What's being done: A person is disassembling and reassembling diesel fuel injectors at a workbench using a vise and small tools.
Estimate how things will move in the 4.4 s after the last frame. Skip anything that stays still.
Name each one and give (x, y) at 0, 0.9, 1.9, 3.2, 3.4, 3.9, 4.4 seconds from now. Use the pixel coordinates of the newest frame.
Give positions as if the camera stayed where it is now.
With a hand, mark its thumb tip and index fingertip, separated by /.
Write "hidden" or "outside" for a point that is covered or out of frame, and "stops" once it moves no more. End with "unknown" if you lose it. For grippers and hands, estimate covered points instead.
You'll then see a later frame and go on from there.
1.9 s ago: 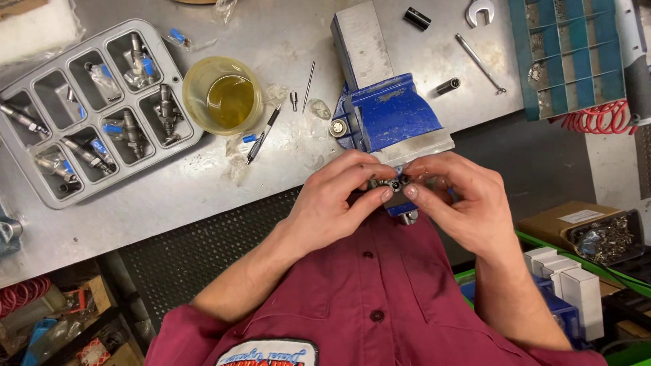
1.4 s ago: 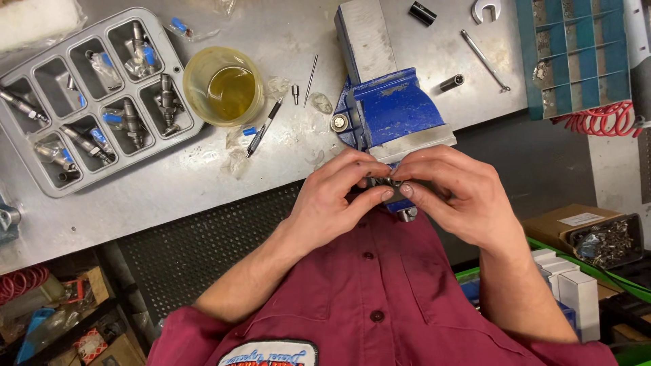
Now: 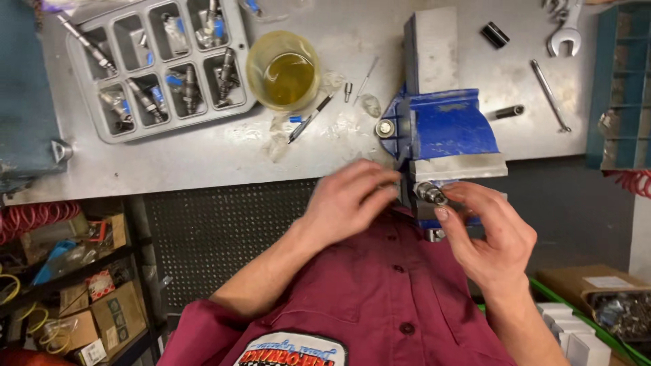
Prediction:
small steel injector nozzle: (348, 91) hidden (372, 90) (161, 70) (158, 76) (208, 47) (253, 54)
thin metal rod: (365, 79) (365, 79) (356, 63) stops
left hand: (391, 187)/(396, 176) (348, 103)/(361, 84) (363, 94)/(368, 77) (204, 90)/(202, 59) (195, 88)/(198, 71) (230, 60)/(235, 51) (256, 63)/(262, 54)
right hand: (440, 206)/(448, 197) (482, 212)/(490, 198) (561, 182)/(554, 171) (285, 82)/(290, 79) (297, 89)/(300, 89) (262, 70)/(272, 64) (264, 67)/(269, 49)

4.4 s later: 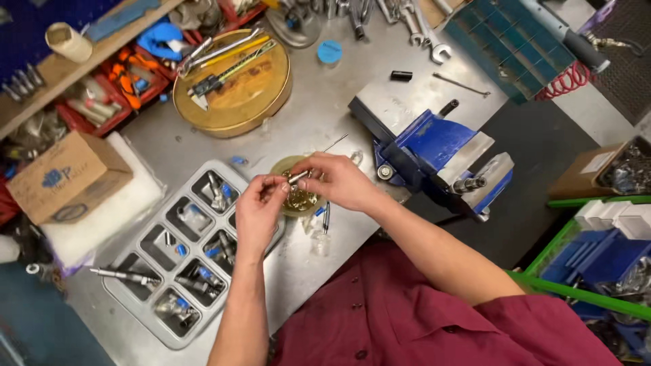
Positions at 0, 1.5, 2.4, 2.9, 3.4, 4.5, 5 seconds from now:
small steel injector nozzle: (296, 178) (294, 183) (378, 177) (493, 165) (484, 181) (490, 175) (492, 173)
left hand: (290, 185)/(288, 177) (281, 188)/(283, 187) (363, 174)/(363, 174) (495, 185)/(490, 166) (480, 188)/(480, 174) (286, 257)/(283, 250) (166, 237)/(157, 238)
right hand: (302, 182)/(296, 169) (304, 186)/(300, 177) (390, 166)/(388, 168) (514, 156)/(503, 156) (494, 173)/(491, 167) (475, 183)/(479, 173) (481, 182)/(481, 168)

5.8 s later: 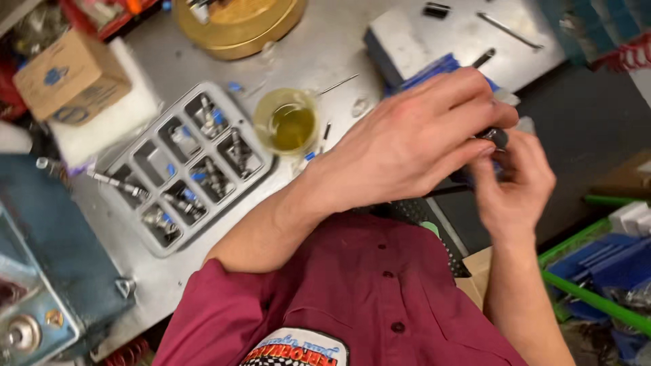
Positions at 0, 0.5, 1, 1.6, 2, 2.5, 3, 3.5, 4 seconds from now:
dark cylindrical nozzle retaining nut: (493, 137) (502, 138) (508, 138) (495, 143) (491, 141) (489, 143) (479, 145) (482, 143) (483, 142)
left hand: (489, 141)/(503, 117) (511, 144)/(518, 142) (498, 148)/(521, 99) (480, 152)/(489, 112) (478, 151)/(488, 113) (476, 152)/(484, 112) (476, 154)/(478, 107) stops
right hand: (483, 148)/(489, 146) (496, 149)/(495, 134) (512, 144)/(518, 120) (506, 154)/(489, 133) (480, 154)/(517, 135) (482, 161)/(508, 133) (496, 156)/(500, 137) (489, 155)/(504, 139) (478, 155)/(501, 140)

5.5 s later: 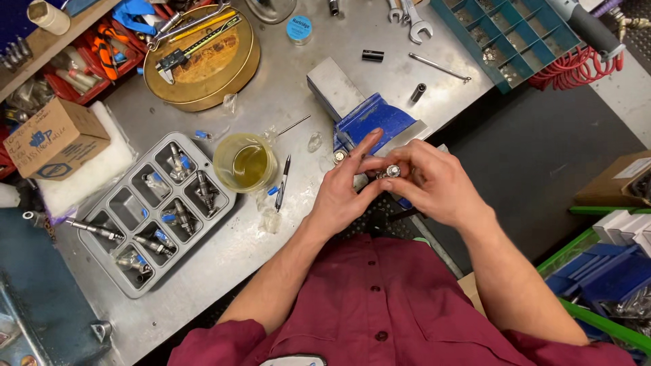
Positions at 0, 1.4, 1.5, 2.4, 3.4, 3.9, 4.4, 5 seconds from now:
dark cylindrical nozzle retaining nut: (392, 171) (395, 170) (395, 171) (394, 170) (389, 171) (421, 161) (440, 156) (405, 170)
left hand: (389, 180)/(378, 130) (386, 176)/(373, 130) (386, 178)/(372, 131) (385, 177)/(374, 133) (337, 228)/(347, 206) (289, 248)/(298, 226) (276, 248)/(284, 230) (196, 209)/(205, 196)
right hand: (382, 180)/(384, 157) (379, 175)/(393, 160) (383, 176)/(388, 158) (379, 176)/(388, 161) (422, 156)/(371, 146) unknown

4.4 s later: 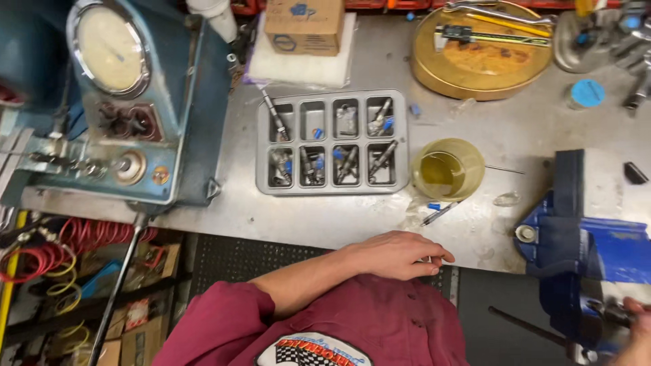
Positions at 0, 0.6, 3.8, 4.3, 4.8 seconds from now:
left hand: (436, 271)/(449, 260) (391, 179)/(399, 171) (346, 125)/(346, 116) (347, 131)/(352, 118) (349, 129)/(352, 117)
right hand: outside (647, 318)/(646, 313) unknown

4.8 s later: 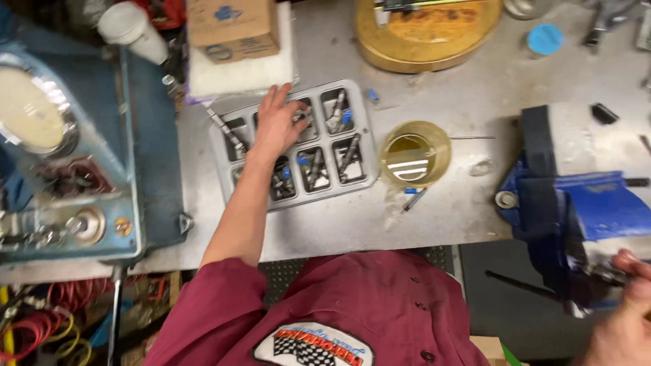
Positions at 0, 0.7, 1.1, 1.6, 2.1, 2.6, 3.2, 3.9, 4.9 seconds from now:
tiny metal injector spacer: (301, 115) (299, 120) (315, 107) hidden hidden hidden outside outside outside
left hand: (305, 125)/(305, 112) (302, 130)/(298, 120) (330, 117)/(330, 108) outside outside outside outside outside outside

